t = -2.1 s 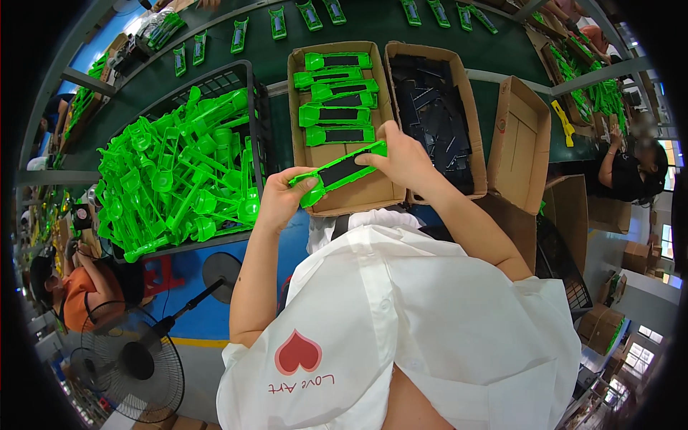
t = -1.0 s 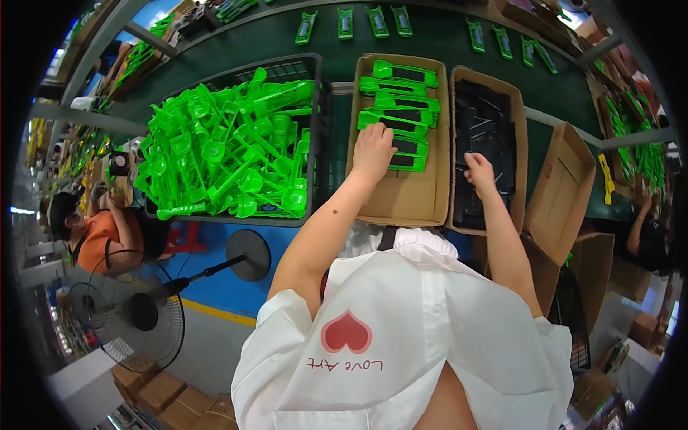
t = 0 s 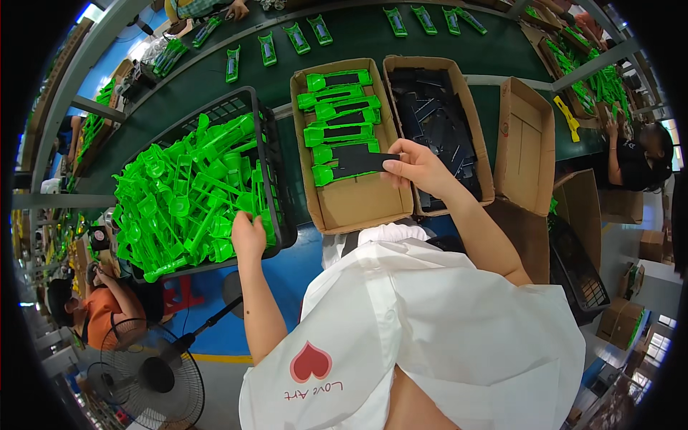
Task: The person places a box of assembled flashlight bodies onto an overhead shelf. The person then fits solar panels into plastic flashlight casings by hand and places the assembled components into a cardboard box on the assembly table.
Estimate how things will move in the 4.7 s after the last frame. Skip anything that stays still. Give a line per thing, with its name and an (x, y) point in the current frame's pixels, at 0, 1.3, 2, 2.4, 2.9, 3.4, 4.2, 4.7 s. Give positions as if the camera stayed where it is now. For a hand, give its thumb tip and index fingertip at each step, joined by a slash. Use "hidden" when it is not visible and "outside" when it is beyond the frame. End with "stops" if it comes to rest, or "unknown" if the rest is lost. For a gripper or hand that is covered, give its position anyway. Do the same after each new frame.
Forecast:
green plastic flashlight casing: hidden (345, 194) (364, 197) (377, 196) (352, 186) stops
green plastic flashlight casing: hidden hidden hidden hidden hidden hidden (344, 184) (350, 196)
black rectangular solar panel: (369, 162) (359, 190) (362, 197) (378, 195) (356, 185) stops
black rectangular solar panel: hidden hidden hidden hidden hidden (438, 135) (365, 188) (361, 192)
left hand: (257, 218)/(248, 216) (328, 202)/(333, 194) (349, 209)/(342, 201) (366, 202)/(356, 196) (340, 169)/(326, 149) (233, 221)/(237, 208) (321, 200)/(325, 190) (335, 205)/(338, 197)
right hand: (386, 165)/(389, 163) (376, 180)/(380, 183) (375, 189)/(391, 174) (379, 203)/(391, 187) (440, 171)/(450, 167) (442, 149)/(440, 150) (388, 181)/(388, 186) (374, 186)/(386, 188)

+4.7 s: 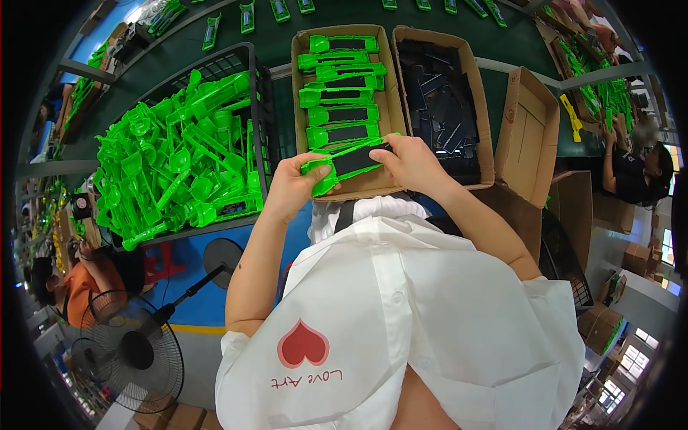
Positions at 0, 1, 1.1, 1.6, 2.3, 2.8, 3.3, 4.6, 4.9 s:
green plastic flashlight casing: (346, 163) (334, 147) (320, 144) (278, 143) (314, 119) (280, 134) (293, 128) (347, 170) (364, 172)
black rectangular solar panel: (357, 160) (353, 181) (353, 181) hidden hidden (366, 168) (360, 147) (352, 172) (349, 176)
left hand: (329, 171)/(333, 163) (340, 149)/(336, 163) (324, 142)/(328, 151) (281, 173)/(282, 162) (309, 150)/(316, 140) (284, 166)/(288, 155) (288, 161)/(290, 149) (329, 178)/(325, 173) (358, 180)/(348, 177)
right hand: (373, 155)/(384, 159) (387, 158)/(393, 154) (371, 174)/(373, 169) (369, 164)/(371, 161) (357, 151)/(357, 139) (361, 168)/(370, 162) (371, 148)/(379, 152) (366, 169)/(378, 164) (373, 177)/(389, 167)

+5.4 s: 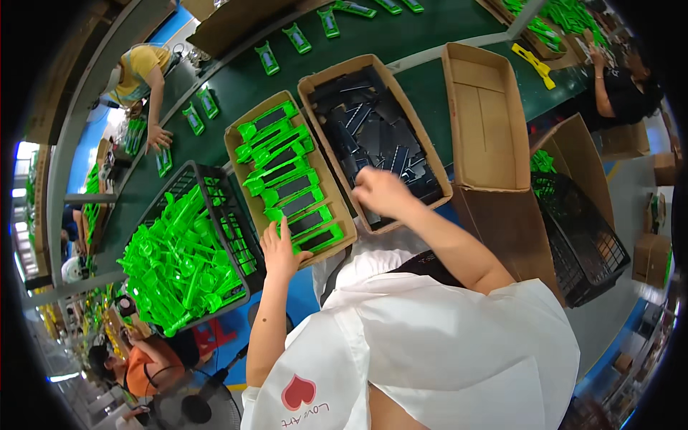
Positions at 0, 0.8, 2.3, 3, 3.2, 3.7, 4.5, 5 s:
green plastic flashlight casing: hidden hidden (321, 224) (336, 223) (340, 221) (320, 227) (322, 216) (322, 216)
black rectangular solar panel: hidden hidden (332, 216) (337, 222) (346, 216) (325, 223) (328, 215) (328, 215)
left hand: (305, 253)/(285, 220) (221, 255)/(218, 264) (303, 236)/(305, 229) (325, 241)/(313, 237) (336, 229)/(330, 229) (321, 260)/(309, 244) (184, 260)/(175, 267) (215, 245)/(215, 242)
right hand: (354, 192)/(360, 184) (374, 130)/(387, 138) (342, 208)/(353, 212) (344, 208)/(360, 200) (342, 230)/(353, 202) (391, 172)/(409, 160) (407, 157)/(411, 151) (348, 200)/(348, 196)

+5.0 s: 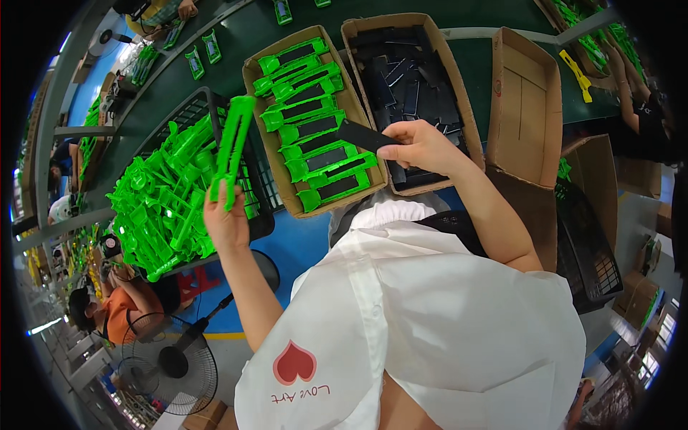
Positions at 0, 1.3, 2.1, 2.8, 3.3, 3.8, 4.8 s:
green plastic flashlight casing: (232, 148) (349, 168) (357, 172) (319, 168) hidden hidden hidden
black rectangular solar panel: (368, 138) (356, 161) (361, 169) hidden hidden hidden hidden
left hand: (218, 183)/(219, 179) (327, 180)/(330, 174) (331, 182)/(331, 176) (329, 191)/(321, 157) (316, 182)/(301, 168) (150, 203)/(116, 205) (235, 177)/(224, 159)
right hand: (381, 152)/(380, 149) (369, 156)/(389, 143) (376, 155)/(394, 151) (406, 129)/(418, 124) (430, 105)/(440, 99) (437, 134)/(449, 127) (333, 100)/(338, 85)

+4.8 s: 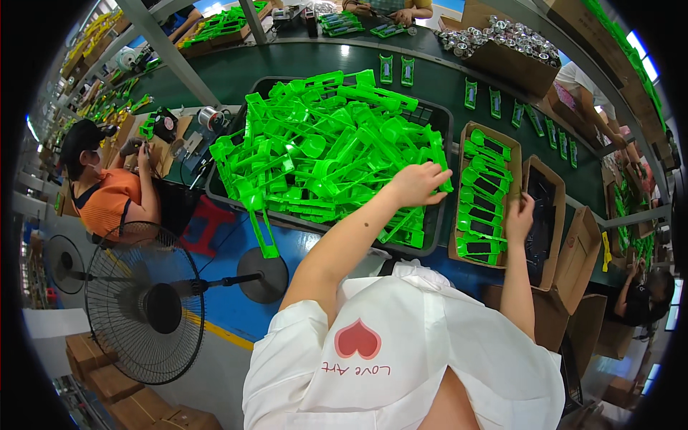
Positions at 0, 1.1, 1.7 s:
left hand: (442, 194)/(444, 175) (353, 240)/(332, 217) (382, 223)/(358, 198)
right hand: (516, 200)/(522, 193) (338, 107)/(334, 85) (427, 132)/(406, 119)

